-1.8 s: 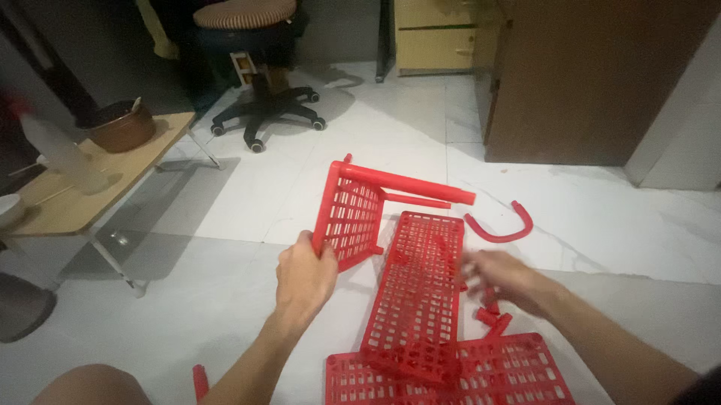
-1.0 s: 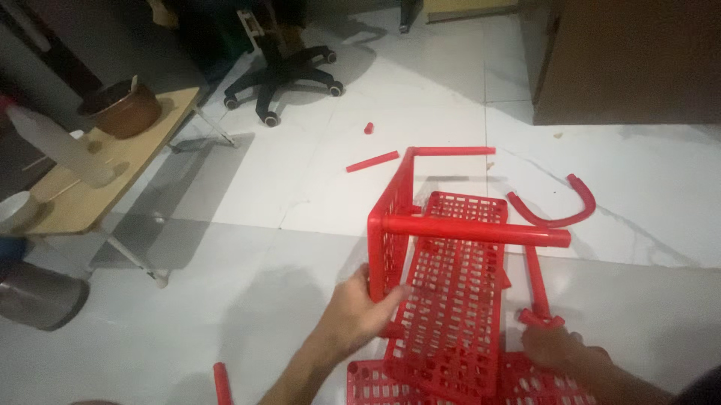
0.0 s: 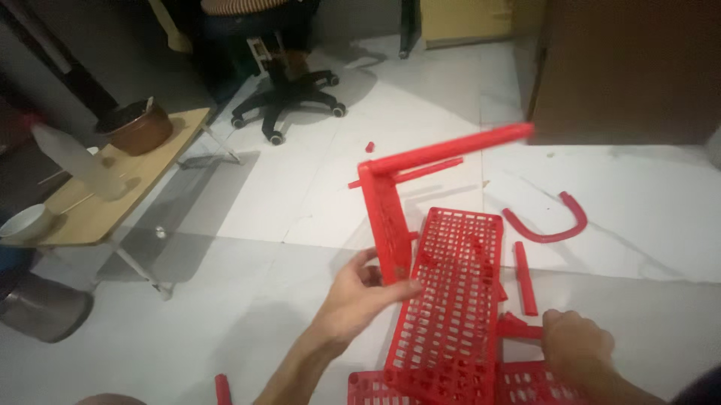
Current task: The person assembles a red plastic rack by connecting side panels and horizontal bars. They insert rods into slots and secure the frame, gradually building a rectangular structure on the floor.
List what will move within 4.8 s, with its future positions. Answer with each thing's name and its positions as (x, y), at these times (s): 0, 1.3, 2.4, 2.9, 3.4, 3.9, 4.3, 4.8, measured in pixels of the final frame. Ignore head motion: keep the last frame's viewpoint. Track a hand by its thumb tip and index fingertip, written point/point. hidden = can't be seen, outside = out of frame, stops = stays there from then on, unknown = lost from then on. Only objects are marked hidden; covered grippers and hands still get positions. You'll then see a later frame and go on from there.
red lattice panel with attached rods: (389, 231) (321, 253) (331, 254) (352, 242) (358, 237) (361, 236) (363, 236) (367, 236)
red straight plastic rod: (535, 332) (376, 278) (381, 276) (410, 266) (416, 251) (418, 249) (424, 252) (425, 253)
left hand: (416, 286)/(392, 253) (293, 210)/(309, 224) (310, 225)/(313, 226) (343, 213)/(341, 208) (353, 209)/(348, 203) (353, 214)/(346, 201) (354, 218)/(350, 202) (348, 216)/(351, 205)
right hand: (553, 339)/(555, 331) (377, 259)/(379, 234) (380, 264)/(372, 233) (404, 255)/(394, 225) (418, 245)/(407, 217) (422, 243)/(411, 218) (420, 249)/(411, 222) (423, 251)/(409, 221)

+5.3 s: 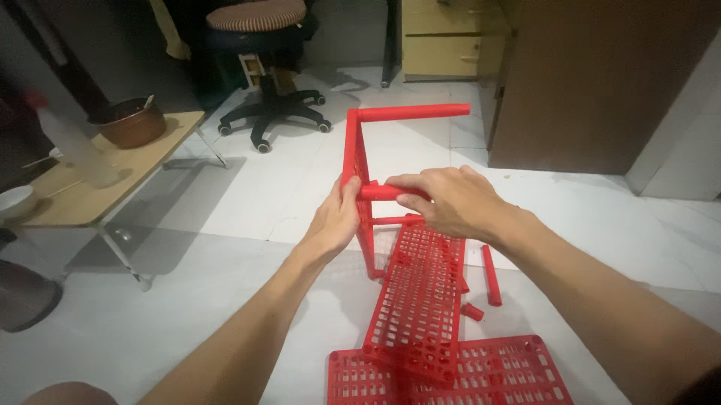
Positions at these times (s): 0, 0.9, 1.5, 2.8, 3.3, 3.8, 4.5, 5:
red lattice panel with attached rods: (362, 200) (345, 198) (326, 189) (311, 201) (344, 234) (379, 200) (373, 222) (329, 200)
red straight plastic rod: (408, 194) (396, 163) (315, 155) (313, 83) (334, 86) (439, 78) (365, 89) (342, 71)
red straight plastic rod: (491, 275) (491, 275) (491, 275) (388, 239) (407, 302) (418, 249) (403, 209) (394, 225)
left hand: (352, 178)/(351, 173) (334, 166)/(331, 174) (293, 186)/(291, 180) (265, 134)/(253, 137) (313, 138)/(303, 147) (417, 321)/(371, 265) (368, 267)/(367, 250) (311, 224)/(310, 209)
right hand: (400, 201)/(392, 188) (477, 170)/(456, 194) (487, 292)/(481, 276) (384, 251)/(381, 240) (378, 287)/(373, 285) (379, 234)/(395, 243) (376, 218)/(389, 213) (378, 234)/(374, 220)

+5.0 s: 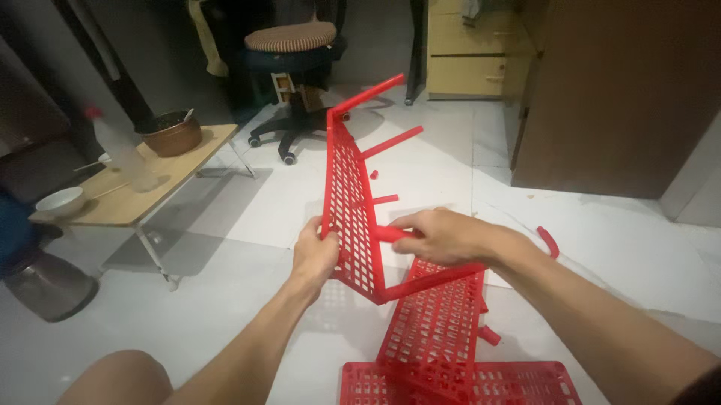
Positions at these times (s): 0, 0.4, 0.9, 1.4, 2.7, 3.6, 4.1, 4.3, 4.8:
red lattice panel with attached rods: (350, 211) (370, 213) (367, 210) (373, 225) (346, 274) (352, 288) (354, 290) (354, 285) (357, 308)
red lattice panel with corner connectors: (434, 321) (434, 321) (434, 321) (434, 321) (434, 321) (439, 269) (451, 266) (452, 263) (459, 251)
red straight plastic rod: (368, 93) (413, 106) (402, 107) (411, 127) (377, 189) (388, 208) (385, 207) (376, 204) (366, 213)
red straight plastic rod: (411, 237) (406, 252) (422, 249) (405, 264) (386, 290) (402, 352) (416, 348) (418, 306) (395, 232)
left hand: (333, 233)/(332, 219) (356, 219)/(352, 219) (360, 215)/(355, 215) (364, 230)/(360, 230) (337, 264)/(332, 270) (352, 315)/(342, 287) (428, 363)/(414, 340) (434, 314)/(423, 297) (416, 233)/(412, 220)
right hand: (395, 245)/(392, 232) (380, 274)/(376, 258) (380, 271)/(379, 251) (374, 276)/(382, 271) (486, 354)/(467, 361) (445, 277)/(452, 276) (451, 247)/(460, 251) (452, 239)/(461, 241) (446, 207)/(448, 205)

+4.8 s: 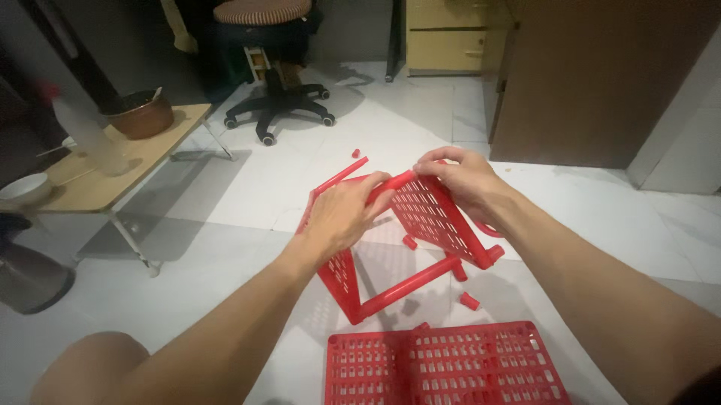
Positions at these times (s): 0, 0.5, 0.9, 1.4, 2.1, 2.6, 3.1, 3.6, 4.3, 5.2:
red lattice panel with attached rods: (335, 268) (328, 271) (337, 275) (339, 273) (344, 276) (342, 279) (349, 275) stops
red lattice panel with corner connectors: (434, 216) (430, 210) (445, 196) (438, 197) (440, 201) stops
red straight plastic rod: (340, 175) hidden hidden hidden hidden hidden hidden (362, 167) (372, 168) (378, 168)
red straight plastic rod: (370, 195) (356, 192) (355, 187) (356, 183) (360, 187) (358, 188) (365, 194) (359, 208) (364, 203) (365, 203)
left hand: (390, 193)/(386, 182) (397, 179)/(390, 174) (401, 169)/(396, 161) (403, 164)/(397, 153) (407, 168)/(384, 181) (401, 183)/(382, 184) (393, 188)/(383, 191) (389, 207)/(371, 221) (390, 201)/(381, 212) (391, 200)/(386, 208)
right hand: (419, 169)/(420, 168) (428, 147)/(424, 148) (427, 132)/(424, 130) (418, 134)/(415, 131) (425, 142)/(420, 138) (419, 143)/(415, 142) (417, 149)/(414, 146) (407, 152)/(404, 147) (412, 154)/(409, 149) (416, 157)/(414, 150)

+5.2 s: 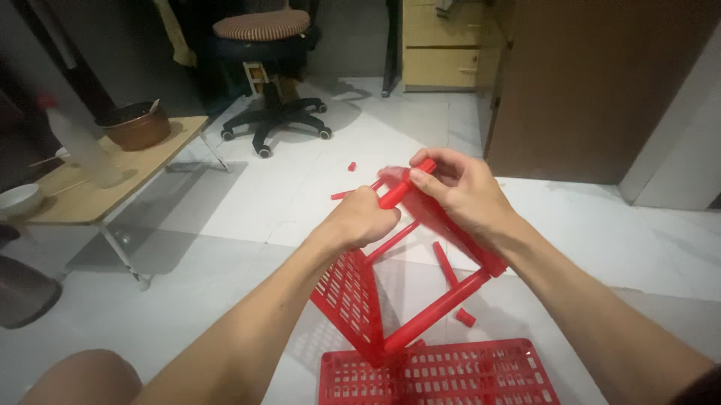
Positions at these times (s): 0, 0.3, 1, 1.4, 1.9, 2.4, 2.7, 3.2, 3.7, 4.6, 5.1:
red lattice panel with attached rods: (349, 295) (345, 288) (347, 286) (348, 297) (344, 279) (339, 265) (346, 264) (359, 256) (333, 242) (327, 221) (316, 228)
red lattice panel with corner connectors: (442, 222) (443, 221) (446, 215) (450, 228) (449, 225) (450, 229) (453, 225) (447, 216) (435, 201) (425, 181) (408, 166)
red straight plastic rod: (376, 185) (353, 188) (353, 185) (383, 188) (382, 202) (395, 206) (402, 209) (403, 210) (396, 212) (407, 206) (396, 206)
red straight plastic rod: (363, 219) (367, 223) (373, 224) (368, 220) (370, 196) (358, 191) (359, 189) (361, 181) (356, 171) (352, 151) (327, 155)
left hand: (389, 216)/(383, 224) (395, 217)/(384, 226) (396, 220)/(387, 225) (397, 221)/(382, 230) (347, 220)/(331, 185) (302, 228)/(296, 217) (305, 225)/(299, 213) (335, 223)/(308, 187) (450, 272)/(436, 258) (433, 241)/(431, 221) (422, 225)/(422, 216)
right hand: (414, 174)/(412, 168) (416, 182)/(414, 178) (419, 184)/(416, 179) (418, 187)/(414, 176) (430, 176)/(430, 158) (419, 181)/(423, 155) (423, 174)/(424, 150) (424, 167)/(431, 142) (428, 160)/(436, 135) (439, 216)/(435, 232) (427, 197)/(429, 212)

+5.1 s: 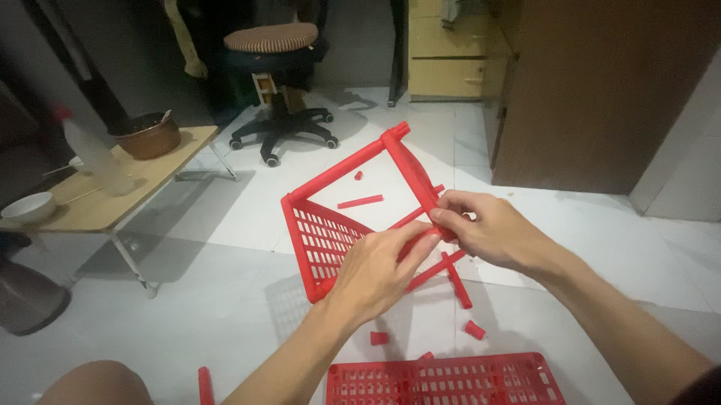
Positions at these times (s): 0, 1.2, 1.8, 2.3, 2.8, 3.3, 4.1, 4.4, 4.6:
red lattice panel with attached rods: (327, 242) (323, 244) (323, 246) (323, 251) (320, 264) (315, 263) (321, 258) (371, 293) (376, 294)
red lattice panel with corner connectors: (417, 180) (416, 182) (415, 183) (408, 185) (400, 183) (394, 184) (395, 180) (394, 195) (410, 194)
red straight plastic rod: (406, 219) hidden hidden (413, 214) (397, 215) (394, 221) (435, 246) (450, 255) (467, 253)
red straight plastic rod: (338, 170) (332, 172) (332, 175) (328, 181) (317, 187) (311, 188) (315, 183) (302, 203) (304, 186)
left hand: (432, 240)/(432, 230) (431, 228)/(427, 217) (435, 235)/(429, 219) (437, 237)/(431, 225) (433, 245)/(415, 243) (402, 249)/(391, 262) (396, 240)/(386, 251) (353, 212)/(343, 242) (332, 201)/(327, 222)
right hand: (435, 211)/(438, 226) (431, 200)/(442, 227) (433, 198)/(438, 223) (432, 201)/(437, 225) (434, 197)/(435, 216) (425, 201)/(424, 214) (422, 198)/(421, 198) (475, 223)/(469, 216) (502, 237)/(517, 227)

